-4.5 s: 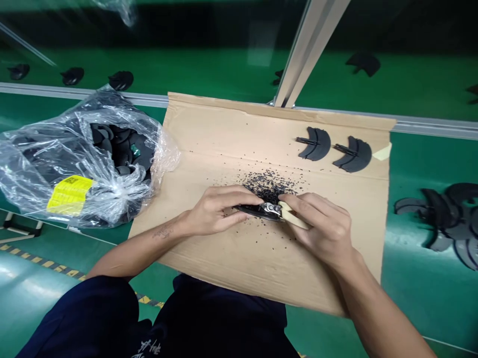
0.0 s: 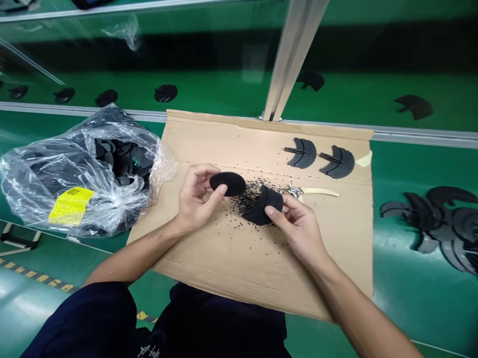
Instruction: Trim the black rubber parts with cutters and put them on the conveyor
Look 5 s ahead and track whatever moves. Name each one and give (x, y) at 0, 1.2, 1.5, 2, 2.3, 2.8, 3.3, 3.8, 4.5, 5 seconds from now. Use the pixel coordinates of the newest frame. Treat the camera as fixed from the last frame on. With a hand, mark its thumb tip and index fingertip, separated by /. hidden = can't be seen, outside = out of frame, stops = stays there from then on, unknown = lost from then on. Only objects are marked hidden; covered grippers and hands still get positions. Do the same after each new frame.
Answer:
curved black rubber part with stem: (264, 206) (258, 216) (256, 216) (249, 217) (248, 220) (249, 223) (247, 225) (247, 225) (237, 242) (244, 215)
oval black rubber piece: (228, 184) (244, 210) (243, 211) (239, 215) (239, 218) (241, 221) (239, 222) (239, 223) (228, 246) (234, 215)
left hand: (228, 187)/(224, 170) (250, 212)/(250, 198) (251, 216)/(249, 198) (251, 222)/(252, 207) (248, 223)/(253, 210) (247, 226)/(257, 210) (247, 224)/(256, 215) (249, 231)/(256, 218) (248, 235)/(249, 233) (247, 220)/(257, 209)
right hand: (264, 206)/(266, 206) (253, 212)/(265, 221) (253, 213)/(263, 221) (252, 221)/(251, 220) (255, 223)/(247, 216) (253, 226)/(244, 221) (255, 226)/(244, 223) (251, 228)/(244, 226) (251, 234)/(247, 231) (280, 217)/(284, 189)

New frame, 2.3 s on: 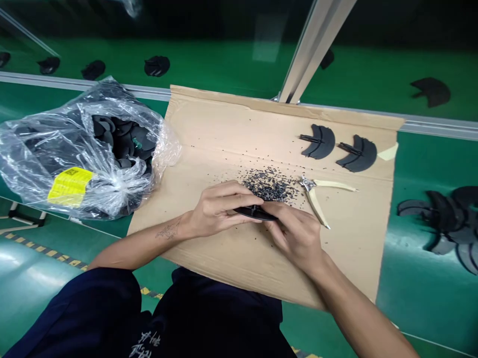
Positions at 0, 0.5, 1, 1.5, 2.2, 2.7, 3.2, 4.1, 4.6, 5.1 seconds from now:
cream-handled cutters: (316, 192) (316, 192) (316, 192) (316, 192) (316, 192) (316, 192) (308, 194) (286, 210) (285, 204) (290, 207)
curved black rubber part with stem: (258, 213) (260, 215) (258, 217) (258, 218) (247, 236) (256, 207) (248, 197) (249, 204) (249, 204) (253, 206)
oval black rubber piece: (249, 210) (251, 213) (249, 214) (249, 215) (237, 238) (245, 206) (238, 196) (240, 202) stops
left hand: (259, 216)/(266, 203) (257, 219)/(271, 203) (259, 217)/(269, 208) (260, 225)/(268, 211) (259, 229)/(259, 226) (258, 213)/(270, 201) (255, 204)/(260, 188) (255, 211)/(261, 198) (254, 209)/(267, 194) (255, 211)/(259, 198)
right hand: (265, 215)/(257, 208) (263, 218)/(254, 213) (264, 218)/(254, 216) (261, 221)/(254, 218) (261, 227)/(257, 224) (293, 211)/(299, 182) (306, 206)/(302, 181) (278, 213)/(277, 191) (277, 204)/(278, 185) (272, 209)/(278, 193)

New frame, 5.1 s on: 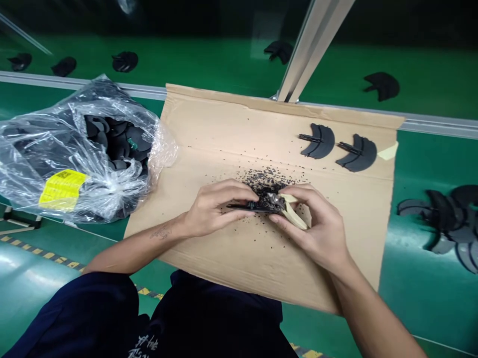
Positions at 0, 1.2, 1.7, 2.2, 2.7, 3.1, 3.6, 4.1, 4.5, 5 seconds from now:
cream-handled cutters: (290, 209) (289, 213) (298, 205) (308, 191) (328, 194) (326, 190) stops
curved black rubber part with stem: (252, 207) (259, 215) (256, 211) (232, 124) (218, 71) (193, 68) stops
oval black rubber piece: (241, 206) (249, 213) (246, 210) (226, 125) (214, 72) (188, 68) stops
curved black rubber part with stem: (279, 51) (279, 51) (279, 51) (279, 51) (279, 51) (319, 14) hidden (292, 218) (292, 216) (285, 213)
oval black rubber piece: hidden hidden hidden hidden hidden hidden hidden hidden (129, 135) (120, 123)
left hand: (254, 212)/(258, 199) (247, 207)/(267, 202) (251, 211)/(265, 202) unknown
right hand: (272, 211)/(277, 194) (287, 203)/(280, 190) (292, 198)/(287, 189) (303, 191)/(305, 177) (324, 190)/(322, 183) (318, 188)/(320, 179) (287, 208)/(297, 177) (275, 202)/(279, 193) (277, 196)/(285, 189) (274, 193)/(275, 177)

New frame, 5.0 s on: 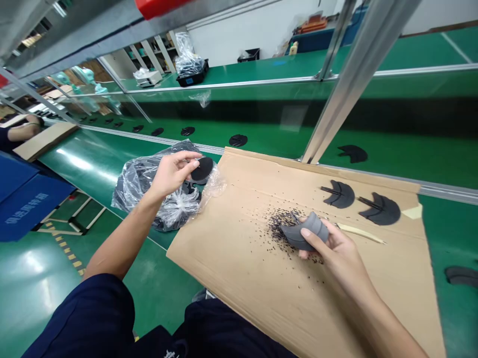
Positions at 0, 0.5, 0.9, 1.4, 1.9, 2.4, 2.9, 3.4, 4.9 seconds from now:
curved black rubber part with stem: (306, 233) (299, 232) (292, 233) (284, 236) (285, 237) (285, 236) (285, 237) (286, 237) (280, 244)
oval black rubber piece: (202, 168) (278, 219) (277, 229) (268, 231) (270, 233) (271, 232) (271, 234) (271, 234) (270, 242)
left hand: (200, 160)/(201, 158) (274, 224)/(274, 220) (275, 227)/(286, 213) (270, 221)/(273, 211) (278, 235)/(288, 217) (278, 235)/(287, 215) (279, 234)/(289, 217) (282, 238)/(281, 227) (281, 249)/(287, 239)
right hand: (298, 224)/(298, 217) (292, 231)/(287, 227) (287, 234)/(283, 230) (279, 237)/(286, 248) (278, 238)/(284, 245) (280, 236)/(283, 242) (280, 238)/(284, 240) (280, 239)/(283, 239) (281, 248)/(279, 252)

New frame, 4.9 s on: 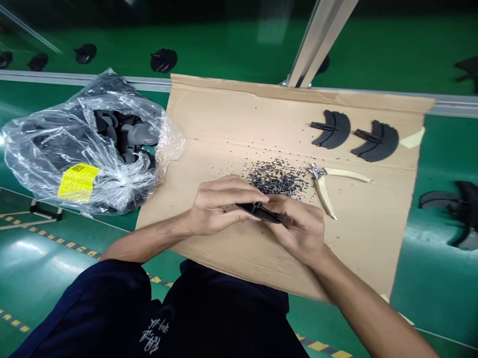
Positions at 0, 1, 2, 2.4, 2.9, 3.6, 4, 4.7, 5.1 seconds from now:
cream-handled cutters: (329, 181) (329, 181) (329, 181) (329, 181) (335, 176) (299, 200) (291, 204) (288, 203) (300, 198)
curved black rubber part with stem: (261, 213) (253, 223) (254, 223) (253, 202) (254, 191) (253, 193) (255, 200) (253, 198) (258, 197)
oval black rubber piece: (250, 209) (243, 227) (242, 225) (243, 202) (242, 189) (240, 191) (245, 198) (241, 199) (244, 196)
left hand: (264, 217)/(271, 204) (260, 218)/(262, 215) (261, 219)/(267, 217) (265, 210)/(273, 198) (257, 193)/(262, 182) (258, 200)/(263, 187) (258, 208)/(266, 192) (259, 203)/(271, 187) (259, 202)/(262, 186)
right hand: (265, 211)/(262, 217) (261, 221)/(259, 216) (261, 222)/(260, 220) (290, 210)/(294, 183) (329, 185)/(331, 163) (286, 204)/(282, 182) (281, 209)/(280, 186) (278, 201)/(278, 185) (277, 201)/(284, 182)

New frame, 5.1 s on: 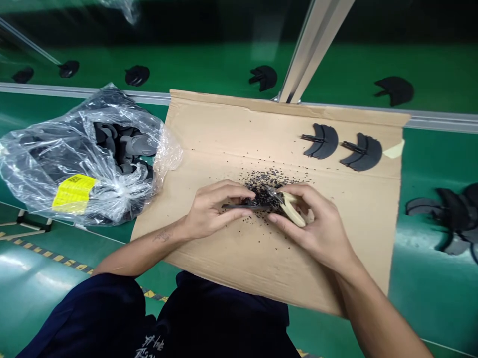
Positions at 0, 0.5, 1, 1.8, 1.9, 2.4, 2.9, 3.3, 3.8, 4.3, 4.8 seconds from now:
cream-handled cutters: (291, 207) (294, 223) (287, 213) (315, 180) (316, 181) (322, 186) (342, 184) stops
curved black rubber part with stem: (252, 207) (260, 211) (257, 216) (251, 206) (251, 196) (307, 121) (333, 213) (302, 194) (209, 75) (191, 70) (191, 70)
oval black rubber piece: (239, 206) (251, 208) (245, 213) (240, 205) (237, 195) (288, 121) (310, 206) (283, 191) (202, 76) (186, 72) (186, 72)
curved black rubber part with stem: (264, 78) (264, 78) (264, 78) (264, 78) (264, 78) (264, 78) (264, 78) (264, 78) (264, 78) (278, 50) (301, 242)
left hand: (253, 212)/(256, 196) (244, 204)/(262, 201) (249, 210)/(262, 204) (255, 212)/(261, 199) (249, 197)/(255, 187) (281, 134)/(291, 108) (314, 228)/(340, 182) (285, 175)/(287, 174) (215, 65)/(211, 58) (247, 75)/(252, 74) (200, 155)/(200, 164)
right hand: (271, 210)/(276, 192) (278, 221)/(270, 201) (279, 207)/(271, 195) (304, 184)/(312, 175) (309, 182)/(316, 175) (315, 185)/(320, 168) (337, 207)/(330, 193) (322, 199)/(312, 186) (315, 195)/(305, 181) (312, 193)/(311, 173) (280, 209)/(274, 185)

